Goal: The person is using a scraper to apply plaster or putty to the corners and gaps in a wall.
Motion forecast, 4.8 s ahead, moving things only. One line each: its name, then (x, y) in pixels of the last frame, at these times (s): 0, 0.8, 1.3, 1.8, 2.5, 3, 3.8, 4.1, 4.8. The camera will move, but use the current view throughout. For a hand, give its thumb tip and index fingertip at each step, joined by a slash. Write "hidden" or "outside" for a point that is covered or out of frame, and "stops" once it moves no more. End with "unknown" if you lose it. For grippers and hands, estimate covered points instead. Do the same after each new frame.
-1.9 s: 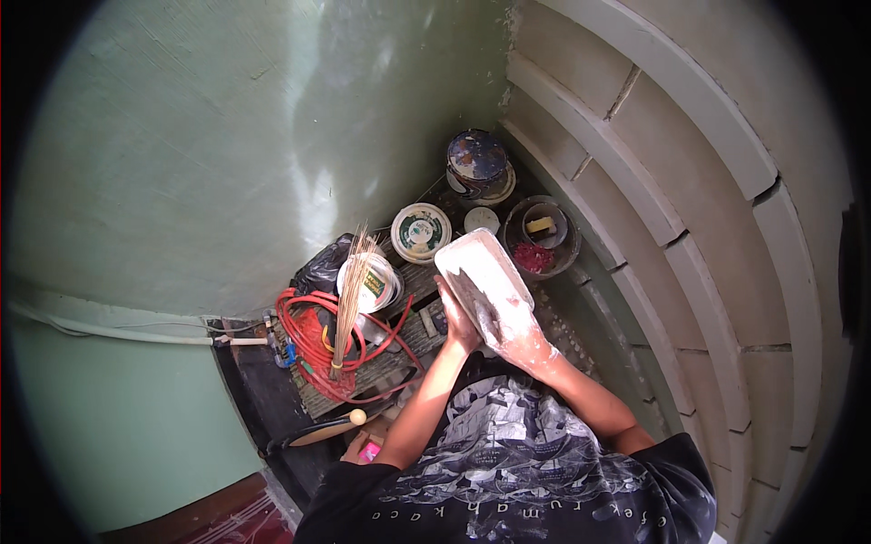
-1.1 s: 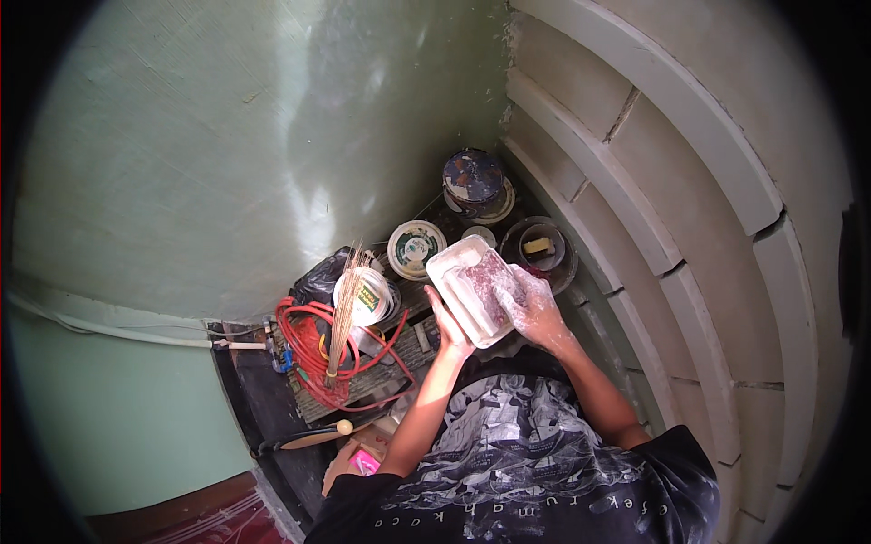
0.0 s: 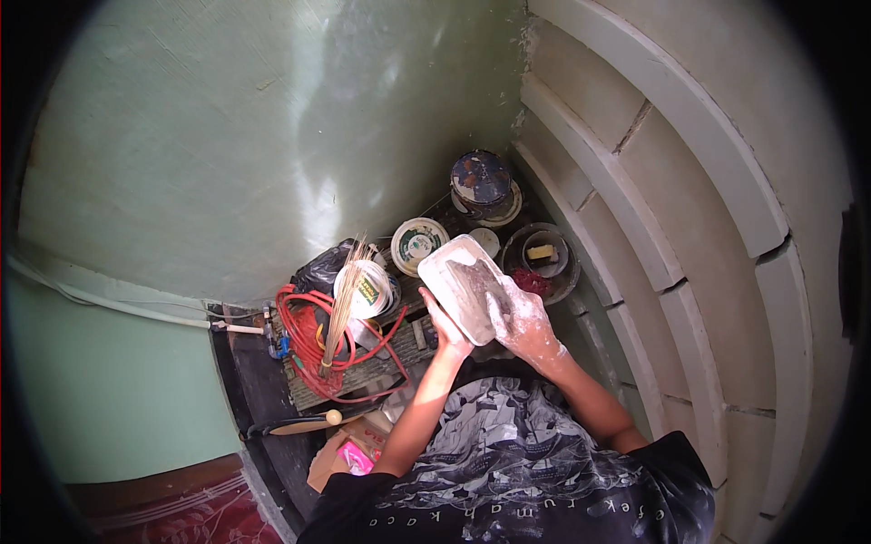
white rectangular putty tub: (467, 287) (466, 290) (444, 304) hidden hidden (429, 374) (436, 364) stops
red plastic putty scraper: (475, 288) (507, 268) (527, 213) (545, 178) (556, 187) (554, 190) (530, 149) (543, 163) (530, 156)
right hand: (491, 306)/(493, 280) (520, 278)/(517, 259) (538, 227)/(537, 203) (540, 195)/(535, 186) (549, 204)/(542, 201) (544, 205)/(536, 198) (527, 172)/(520, 169) (540, 178)/(532, 173) (527, 176)/(523, 173)

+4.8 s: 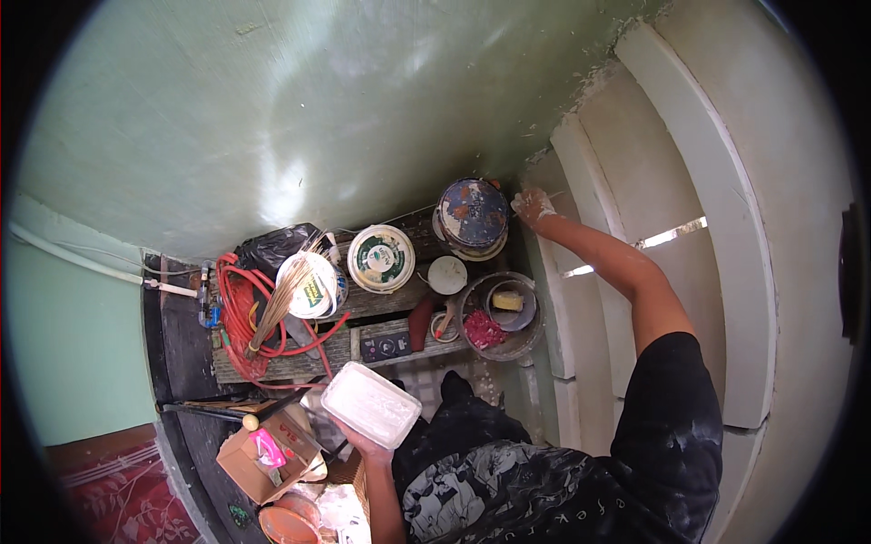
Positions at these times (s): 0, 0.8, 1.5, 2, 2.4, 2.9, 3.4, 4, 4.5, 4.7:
white rectangular putty tub: (370, 405) (367, 402) (358, 390) (352, 381) (346, 380) (351, 381) (355, 403) (354, 395) (342, 392) (343, 391)
red plastic putty scraper: (532, 196) (530, 198) (546, 241) (551, 253) (568, 280) (553, 264) (543, 219) (551, 219) (539, 216) (556, 221)
right hand: (521, 215)/(517, 209) (522, 227)/(518, 212) (537, 259)/(531, 246) (535, 276)/(537, 273) (553, 295)/(555, 290) (538, 275)/(536, 266) (532, 241)/(526, 230) (535, 239)/(535, 231) (530, 242)/(526, 232) (539, 243)/(536, 234)

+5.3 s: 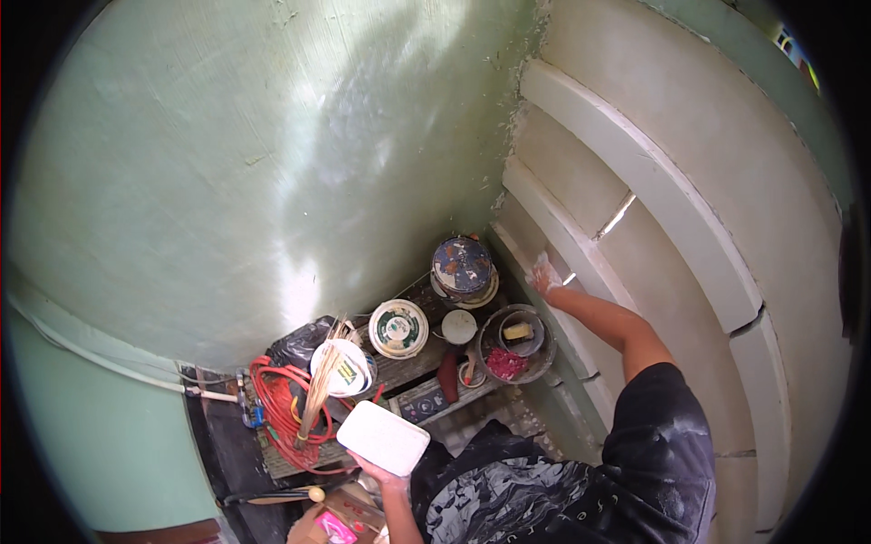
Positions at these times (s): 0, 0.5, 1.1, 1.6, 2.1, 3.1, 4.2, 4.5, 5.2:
white rectangular putty tub: (384, 438) (374, 433) (365, 421) (371, 426) (393, 453) (409, 466) (409, 466) (408, 465) (400, 470)
red plastic putty scraper: (542, 264) (540, 254) (564, 291) (529, 274) (518, 245) (522, 243) (525, 247) (516, 238) (524, 251)
left hand: (345, 450)/(360, 420) (336, 435)/(356, 408) (327, 418)/(351, 392) (334, 429)/(353, 400) (361, 468)/(371, 440) (380, 488)/(381, 460) (381, 484)/(384, 454) (378, 484)/(382, 456) (372, 486)/(378, 458)
right hand: (533, 286)/(532, 280) (528, 278)/(527, 272) (551, 306)/(552, 302) (522, 295)/(523, 293) (522, 258)/(516, 255) (527, 262)/(523, 258) (533, 267)/(521, 262) (525, 257)/(515, 254) (523, 267)/(517, 262)

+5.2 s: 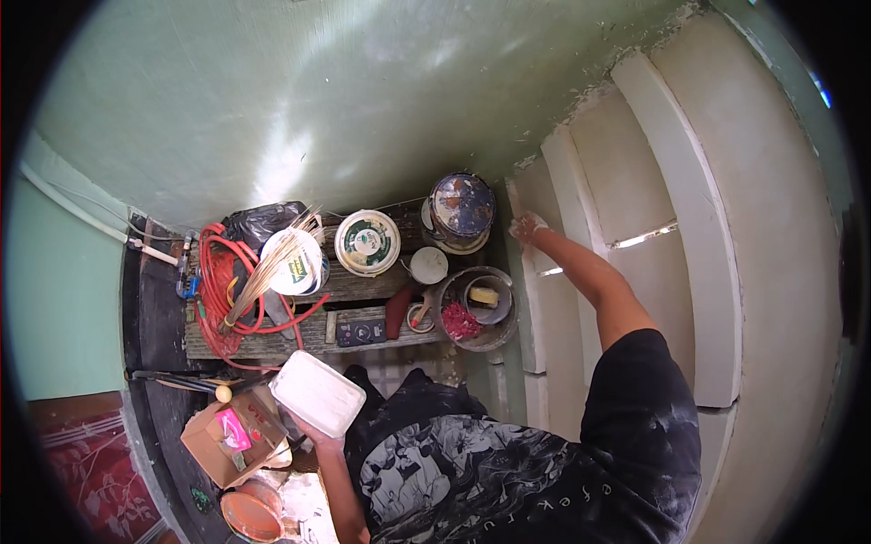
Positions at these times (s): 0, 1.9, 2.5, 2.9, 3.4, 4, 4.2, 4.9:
white rectangular putty tub: (317, 394) (364, 319) (398, 330) (389, 326) (404, 312) (409, 302) (407, 302) (380, 309)
red plastic putty scraper: (524, 222) (377, 341) (406, 340) (419, 333) (423, 318) (420, 316) (421, 317) (475, 290)
left hand: (283, 403)/(298, 374) (322, 293)/(367, 289) (353, 301)/(395, 296) (344, 298)/(387, 289) (355, 293)/(396, 282) (356, 290)/(395, 275) (356, 289)/(396, 273) (330, 297)/(370, 276)
right hand: (517, 236)/(513, 229) (381, 356)/(405, 315) (400, 357)/(425, 325) (430, 343)/(445, 312) (431, 336)/(445, 307) (425, 334)/(436, 301) (427, 332)/(439, 299) (484, 297)/(488, 274)

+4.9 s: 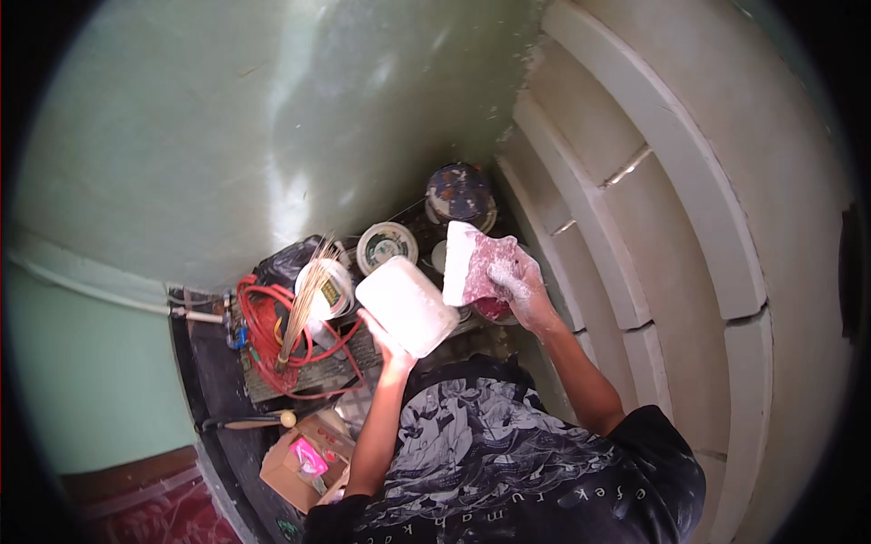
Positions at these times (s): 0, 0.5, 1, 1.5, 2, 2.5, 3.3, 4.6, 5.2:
white rectangular putty tub: (406, 306) (427, 299) (429, 302) (431, 307) (416, 309) (364, 355) hidden (362, 374) (370, 382)
red plastic putty scraper: (479, 265) (469, 278) (474, 277) (459, 295) (489, 255) (527, 212) (561, 227) (540, 202) (529, 188)
left hand: (358, 307)/(390, 280) (372, 301)/(408, 279) (373, 302)/(410, 280) (377, 306)/(410, 284) (363, 315)/(392, 288) (323, 374)/(341, 339) unknown
right hand: (489, 269)/(488, 247) (481, 284)/(484, 251) (487, 284)/(488, 251) (466, 301)/(466, 271) (503, 260)/(508, 238) (520, 235)/(516, 224) (546, 251)/(544, 247) (533, 230)/(532, 225) (520, 218)/(518, 212)

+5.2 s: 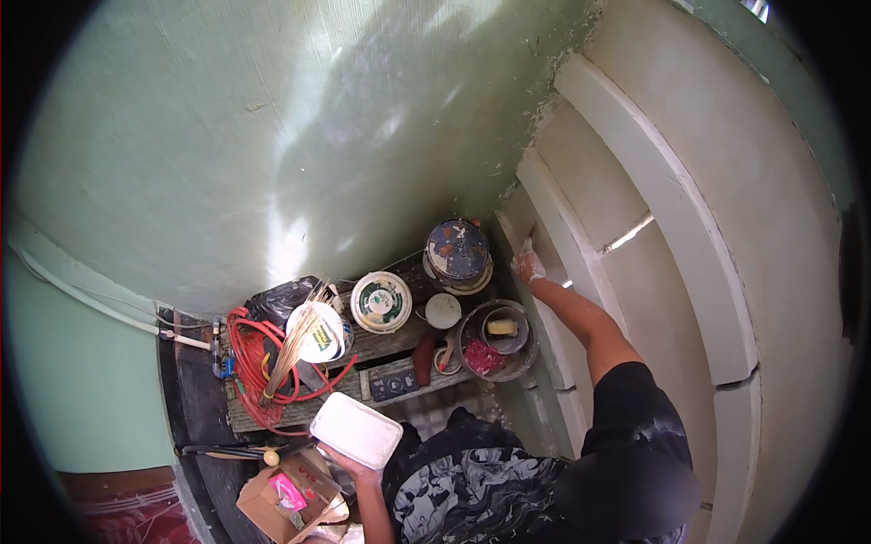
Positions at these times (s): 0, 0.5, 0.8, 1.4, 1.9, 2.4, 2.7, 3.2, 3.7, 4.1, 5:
red plastic putty scraper: (527, 245) (510, 228) (539, 273) (533, 265) (549, 275) (552, 283) (525, 279) (513, 266) (533, 275) (523, 277) (522, 307)
right hand: (516, 274)/(514, 268) (505, 257)/(498, 250) (522, 291)/(519, 285) (523, 288)/(519, 277) (529, 302)/(528, 296) (531, 311)/(535, 309) (516, 309)/(518, 307) (505, 301)/(507, 300) (520, 303)/(523, 299) (508, 305)/(508, 303) (499, 324)/(497, 314)

